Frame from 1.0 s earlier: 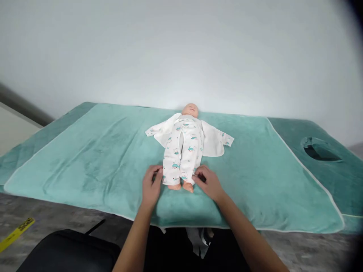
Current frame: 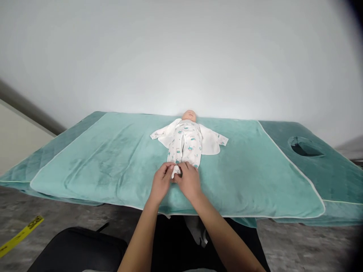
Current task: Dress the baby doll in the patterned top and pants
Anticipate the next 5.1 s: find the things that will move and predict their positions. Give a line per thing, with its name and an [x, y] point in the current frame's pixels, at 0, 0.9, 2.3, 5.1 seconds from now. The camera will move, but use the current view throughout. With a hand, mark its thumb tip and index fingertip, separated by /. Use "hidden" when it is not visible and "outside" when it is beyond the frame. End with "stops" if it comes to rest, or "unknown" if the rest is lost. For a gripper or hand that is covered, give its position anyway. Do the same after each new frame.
white patterned baby pants: [185, 145] [183, 151] [183, 153] [186, 152]
left hand: [172, 166]/[176, 166] [172, 180]/[176, 171] [178, 182]/[176, 173] [179, 151]/[182, 147]
right hand: [177, 172]/[176, 168] [177, 178]/[175, 174] [192, 177]/[195, 180] unknown

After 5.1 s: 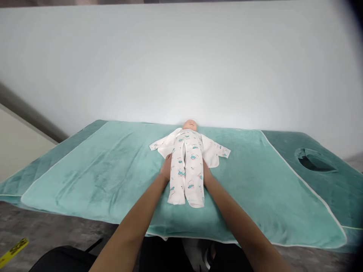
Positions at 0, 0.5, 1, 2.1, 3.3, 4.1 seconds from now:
white patterned baby pants: [187, 166] [190, 170] [188, 183] stops
white patterned baby top: [206, 148] [207, 148] [208, 151] [189, 150] [181, 154] [190, 151]
left hand: [179, 163]/[183, 158] [180, 165]/[181, 166] [177, 176]/[177, 178] [161, 157]/[160, 158] [152, 156]/[153, 157] [159, 148]/[163, 149]

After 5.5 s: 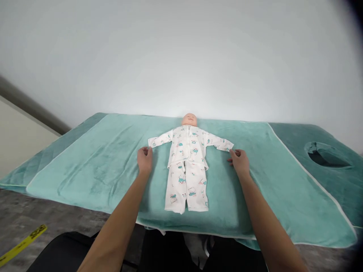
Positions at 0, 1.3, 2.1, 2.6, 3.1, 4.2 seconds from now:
left hand: [151, 148]/[150, 148] [162, 178]/[163, 178] [182, 209]/[185, 198] [172, 175]/[174, 178] [186, 126]/[188, 127] [187, 124]/[190, 125]
right hand: [229, 151]/[232, 151] [208, 190]/[209, 193] [202, 222]/[200, 223] [197, 165]/[202, 172] [192, 129]/[193, 133] [190, 125]/[190, 127]

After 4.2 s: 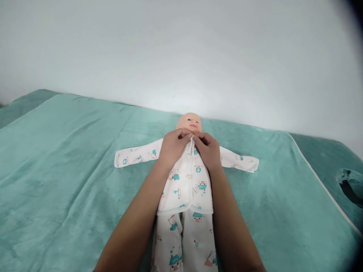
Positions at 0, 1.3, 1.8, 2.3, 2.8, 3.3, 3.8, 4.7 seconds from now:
left hand: [191, 135]/[194, 137] [194, 138]/[193, 140] [189, 142]/[195, 141] [187, 141]/[193, 134] [189, 142]/[197, 135] [190, 138]/[195, 133] [186, 138]/[194, 138] [185, 139]/[190, 137]
right hand: [195, 138]/[194, 139] [192, 141]/[195, 139] [193, 143]/[194, 139] [194, 142]/[195, 137] [195, 138]/[195, 136] [195, 139]/[195, 136] [198, 141]/[197, 136] [202, 142]/[200, 137]

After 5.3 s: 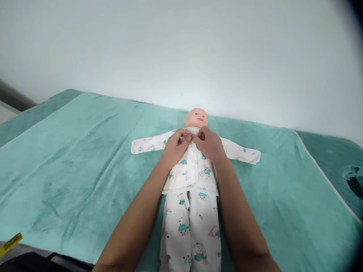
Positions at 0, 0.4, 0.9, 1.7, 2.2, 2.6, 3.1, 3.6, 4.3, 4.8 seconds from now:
left hand: [189, 138]/[191, 137] [192, 149]/[194, 147] [195, 150]/[195, 150] [196, 145]/[194, 152] [196, 144]/[192, 154] [195, 147]/[194, 153] [193, 146]/[194, 152] [195, 149]/[196, 148] [192, 147]/[194, 148] [195, 151]/[195, 151]
right hand: [194, 137]/[200, 140] [195, 152]/[198, 152] [195, 157]/[199, 156] [205, 149]/[202, 148] [200, 152]/[197, 153] [200, 151]/[197, 153] [199, 152]/[198, 147] [200, 151]/[200, 146] [200, 151]/[198, 150] [201, 151]/[198, 151]

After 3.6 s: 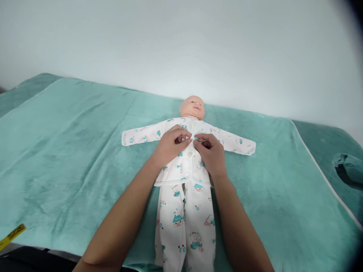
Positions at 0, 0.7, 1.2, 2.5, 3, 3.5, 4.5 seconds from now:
left hand: [190, 140]/[192, 139] [187, 139]/[190, 139] [190, 142]/[190, 142] [185, 139]/[194, 137] [182, 145]/[187, 146] [193, 159]/[191, 158] [193, 156]/[184, 164]
right hand: [196, 142]/[196, 137] [196, 142]/[194, 141] [196, 142]/[194, 142] [194, 145]/[197, 142] [191, 150]/[198, 156] [199, 157]/[199, 157] [194, 154]/[196, 161]

